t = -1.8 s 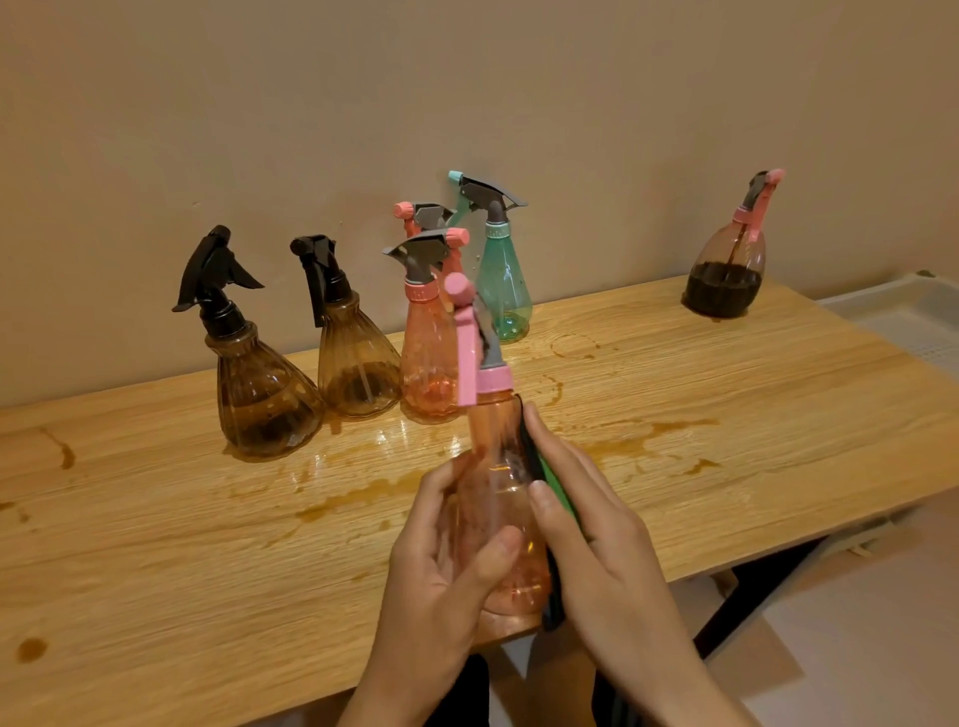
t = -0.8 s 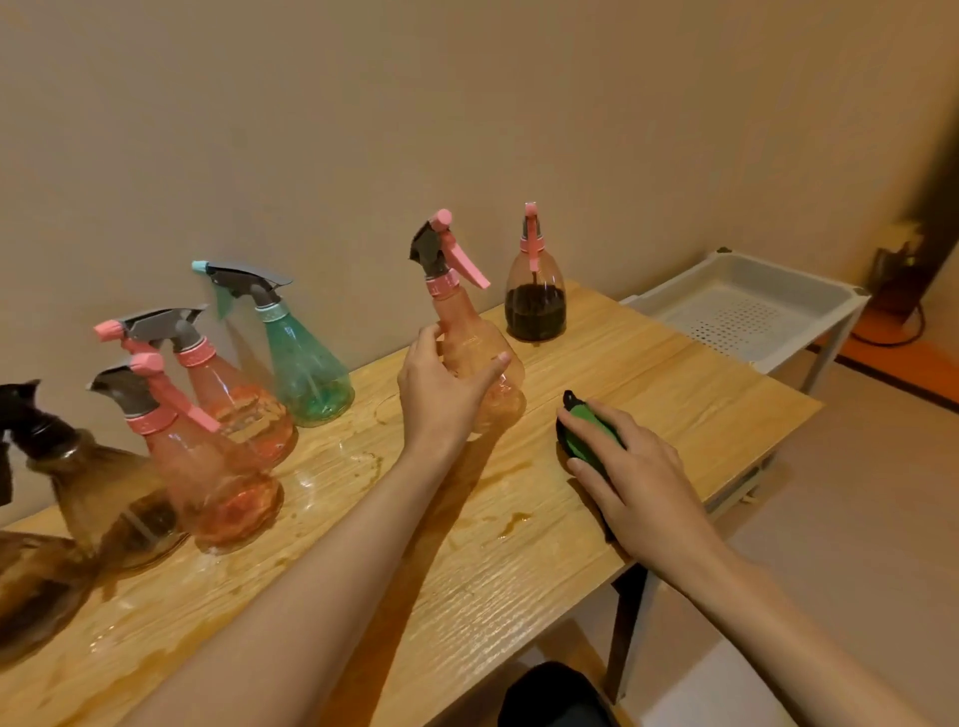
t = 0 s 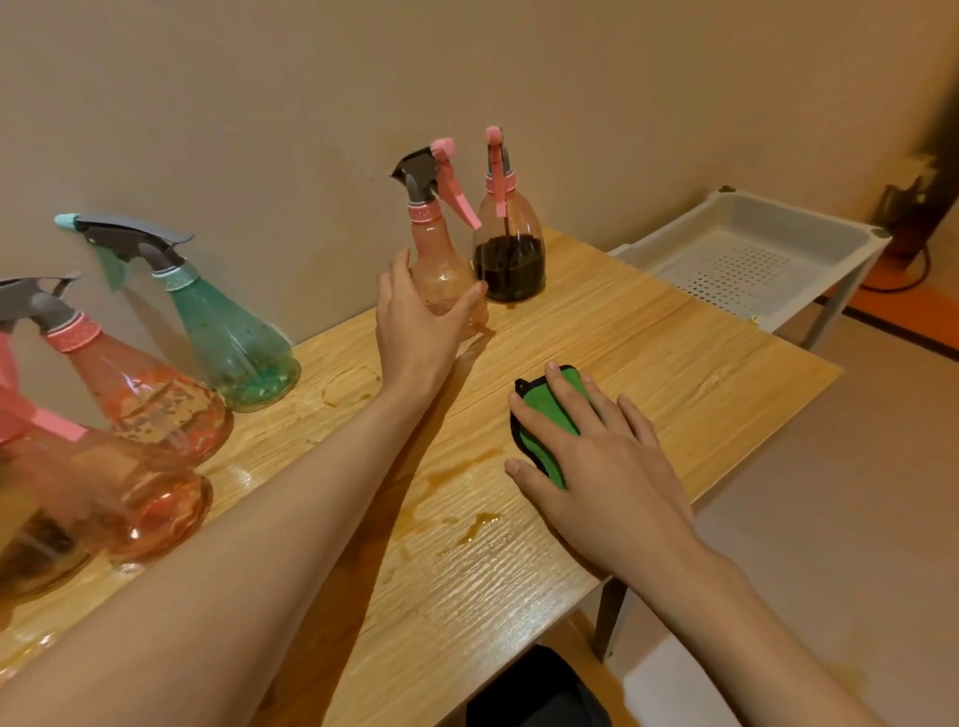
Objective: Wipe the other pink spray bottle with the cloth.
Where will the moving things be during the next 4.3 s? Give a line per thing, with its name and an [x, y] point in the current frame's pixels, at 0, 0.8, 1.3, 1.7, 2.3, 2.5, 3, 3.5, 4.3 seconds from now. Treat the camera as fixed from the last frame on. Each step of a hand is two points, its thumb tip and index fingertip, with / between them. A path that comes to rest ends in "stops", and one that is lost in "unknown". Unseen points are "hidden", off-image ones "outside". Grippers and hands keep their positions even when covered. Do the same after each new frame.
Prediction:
coral pink spray bottle: [97, 483] [97, 483] [109, 462] [88, 510] outside outside outside outside outside
green cloth with black edging: [551, 424] [536, 426] [532, 427] [458, 472] outside outside outside outside outside
left hand: [479, 279]/[408, 243] [156, 477]/[62, 493] [175, 481]/[63, 460] [152, 529]/[93, 485] outside outside outside outside outside
right hand: [509, 454]/[511, 382] [503, 455]/[503, 390] [512, 457]/[508, 405] [437, 470]/[425, 402] outside outside outside outside outside

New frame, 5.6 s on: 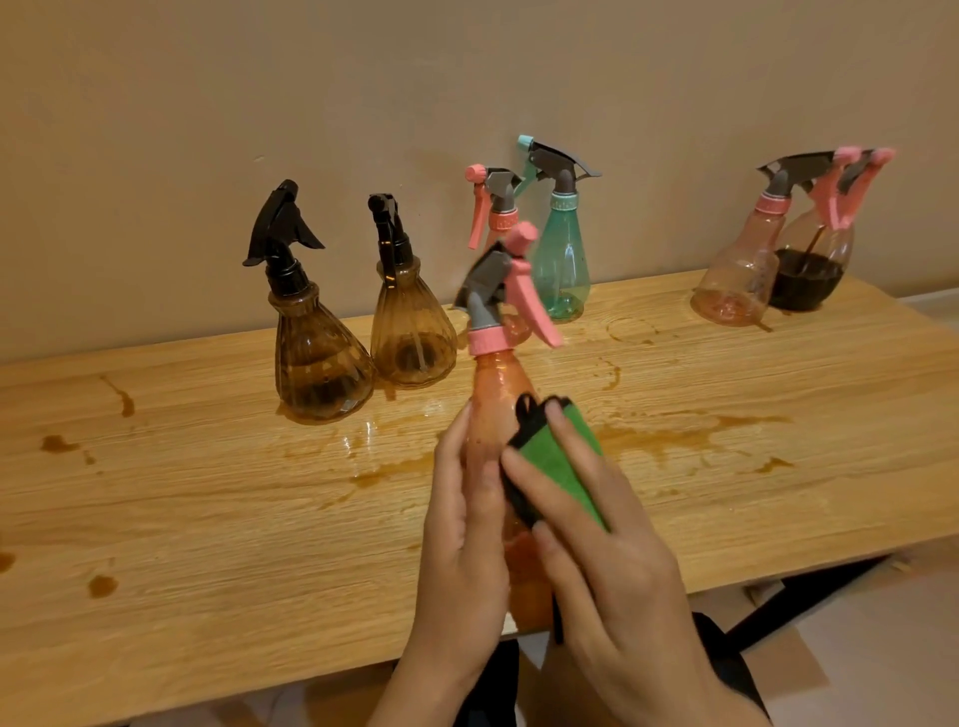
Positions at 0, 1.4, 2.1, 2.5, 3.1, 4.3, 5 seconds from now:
coral pink spray bottle: [498, 435] [536, 450] [498, 434] [531, 444] [505, 440] [521, 446] [520, 446]
green cloth with black edging: [554, 474] [587, 461] [552, 462] [568, 441] [560, 465] [577, 485] [581, 491]
left hand: [516, 448]/[503, 389] [548, 482]/[530, 399] [518, 461]/[501, 392] [549, 481]/[531, 397] [528, 456]/[515, 397] [533, 477]/[520, 402] [581, 512]/[504, 401]
right hand: [538, 513]/[505, 441] [565, 447]/[556, 373] [532, 497]/[507, 419] [563, 450]/[549, 369] [540, 495]/[514, 415] [564, 511]/[540, 428] [575, 513]/[559, 432]

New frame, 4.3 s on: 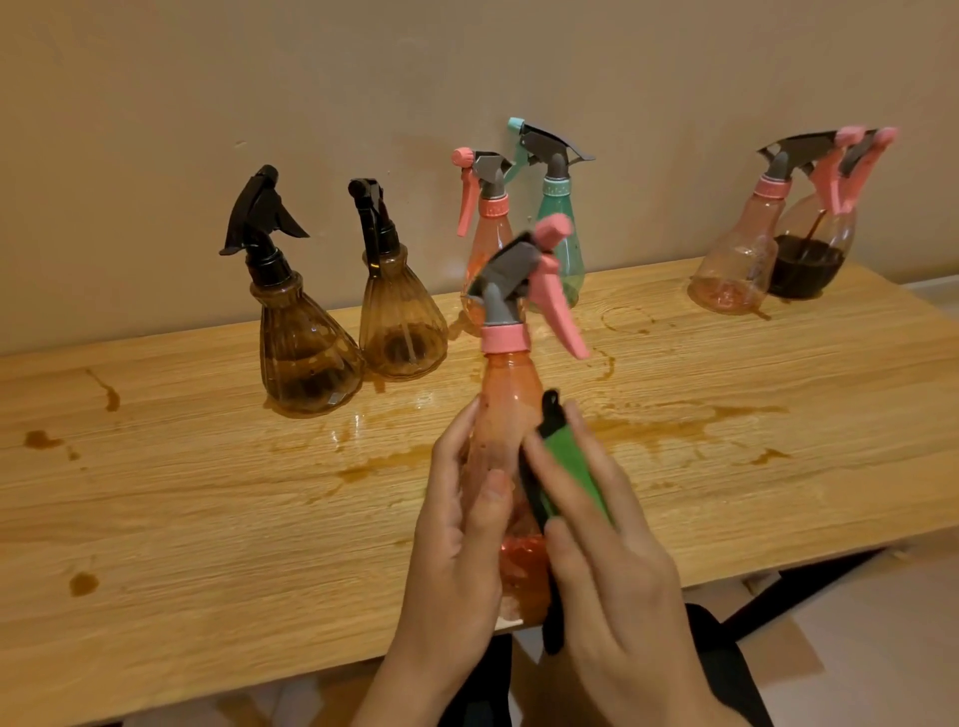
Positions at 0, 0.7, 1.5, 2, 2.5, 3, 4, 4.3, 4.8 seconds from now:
coral pink spray bottle: [506, 439] [505, 440] [505, 442] [499, 436] [495, 431] [501, 441] [501, 437] [479, 429] [495, 445]
green cloth with black edging: [563, 480] [566, 487] [570, 504] [562, 501] [561, 512] [562, 471] [558, 491] [538, 492] [548, 475]
left hand: [518, 472]/[506, 394] [567, 508]/[490, 393] [529, 480]/[489, 391] [526, 472]/[485, 375] [506, 465]/[475, 379] [525, 475]/[492, 381] [525, 470]/[492, 382] [502, 461]/[486, 390] [527, 473]/[502, 385]
right hand: [549, 506]/[525, 421] [561, 509]/[543, 425] [544, 534]/[526, 447] [534, 536]/[532, 445] [516, 535]/[549, 421] [526, 463]/[541, 366] [514, 487]/[537, 386] [492, 537]/[489, 437] [546, 500]/[503, 421]

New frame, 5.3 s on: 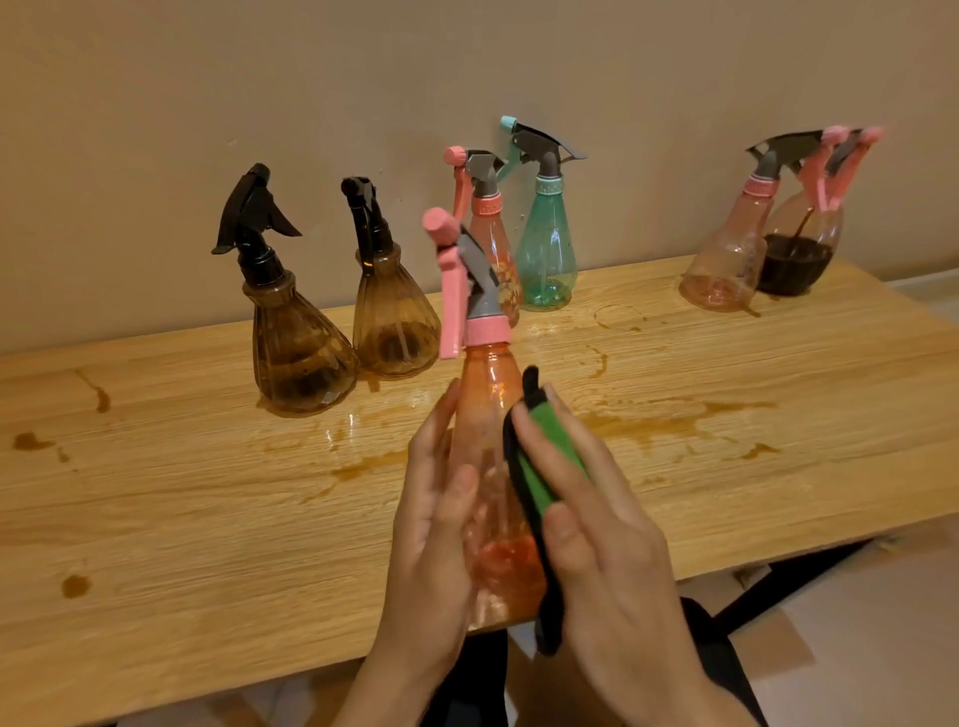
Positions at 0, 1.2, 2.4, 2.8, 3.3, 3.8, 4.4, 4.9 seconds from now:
coral pink spray bottle: [489, 435] [520, 430] [500, 436] [508, 432] [495, 430] [486, 428] [494, 431] [481, 428]
green cloth with black edging: [541, 472] [563, 436] [549, 451] [562, 435] [554, 455] [542, 484] [546, 470] [536, 484]
left hand: [513, 470]/[486, 387] [555, 498]/[513, 387] [537, 497]/[496, 385] [541, 506]/[495, 390] [520, 490]/[485, 384] [514, 484]/[470, 384] [520, 488]/[489, 391] [497, 480]/[472, 391]
right hand: [548, 490]/[513, 399] [565, 415]/[558, 338] [525, 472]/[517, 388] [549, 419]/[550, 333] [530, 446]/[537, 361] [525, 473]/[536, 399] [530, 468]/[540, 379] [509, 514]/[505, 420]

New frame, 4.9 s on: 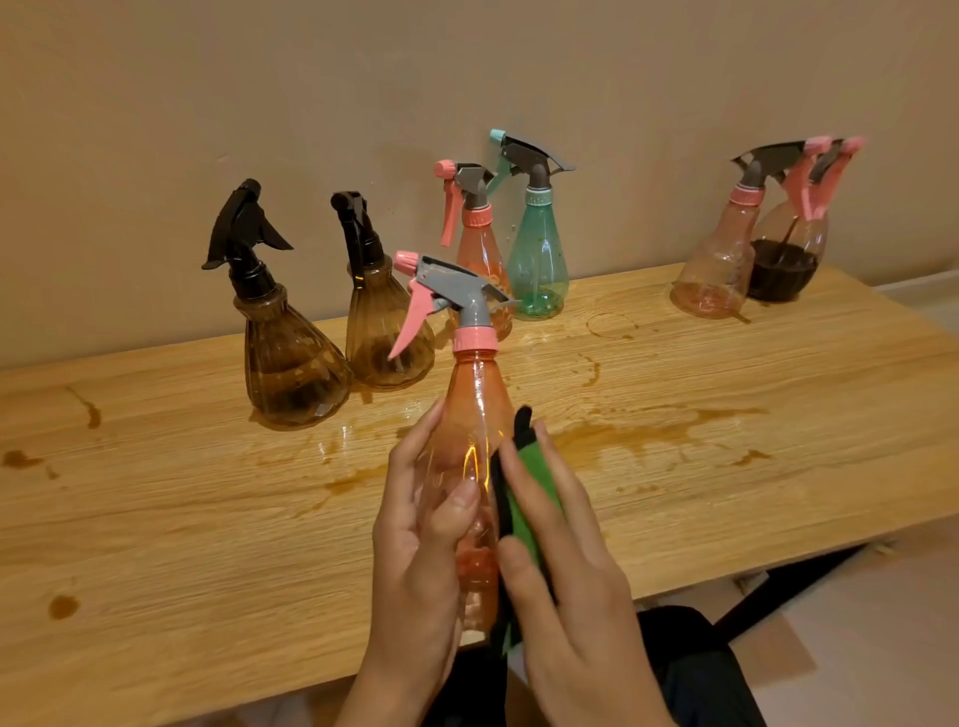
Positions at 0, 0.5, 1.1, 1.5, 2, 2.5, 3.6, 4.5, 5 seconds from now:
coral pink spray bottle: [470, 439] [461, 437] [468, 441] [460, 437] [455, 434] [501, 433] [497, 444] [503, 441] [490, 438]
green cloth with black edging: [526, 495] [516, 488] [523, 483] [524, 500] [517, 497] [560, 468] [542, 438] [562, 467] [539, 468]
left hand: [487, 491]/[462, 402] [475, 485]/[452, 397] [491, 490]/[465, 400] [473, 484]/[443, 399] [476, 471]/[437, 393] [518, 496]/[471, 391] [505, 485]/[491, 392] [513, 487]/[491, 392] [500, 492]/[487, 395]
right hand: [499, 525]/[494, 431] [479, 527]/[463, 436] [500, 489]/[498, 409] [498, 545]/[464, 465] [494, 545]/[450, 480] [536, 472]/[534, 386] [525, 457]/[504, 375] [526, 458]/[548, 362] [526, 471]/[520, 393]

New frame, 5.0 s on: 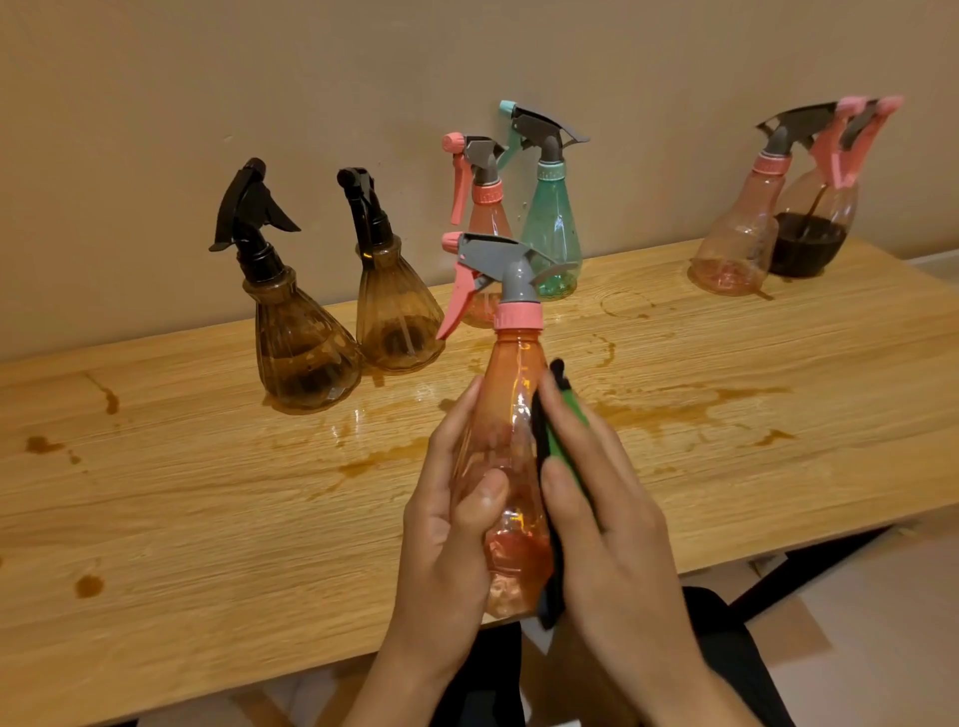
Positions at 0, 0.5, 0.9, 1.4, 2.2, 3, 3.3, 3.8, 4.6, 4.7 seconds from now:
coral pink spray bottle: [505, 420] [504, 418] [486, 411] [483, 411] [483, 415] [502, 418] [462, 410] [508, 416] [505, 417] [488, 421]
green cloth with black edging: [556, 450] [562, 449] [543, 489] [538, 470] [536, 442] [552, 435] [522, 460] [570, 458] [557, 424] [534, 410]
left hand: [516, 475]/[501, 376] [518, 464]/[503, 372] [490, 445]/[466, 367] [499, 446]/[472, 372] [498, 448]/[473, 367] [517, 461]/[493, 377] [463, 443]/[458, 378] [525, 469]/[494, 366] [521, 462]/[489, 372] [510, 463]/[483, 374]
right hand: [543, 453]/[536, 373] [530, 477]/[503, 398] [506, 533]/[483, 447] [492, 502]/[472, 419] [507, 450]/[489, 376] [533, 423]/[522, 351] [503, 498]/[466, 427] [550, 487]/[538, 402] [530, 411]/[521, 330] [518, 424]/[497, 348]

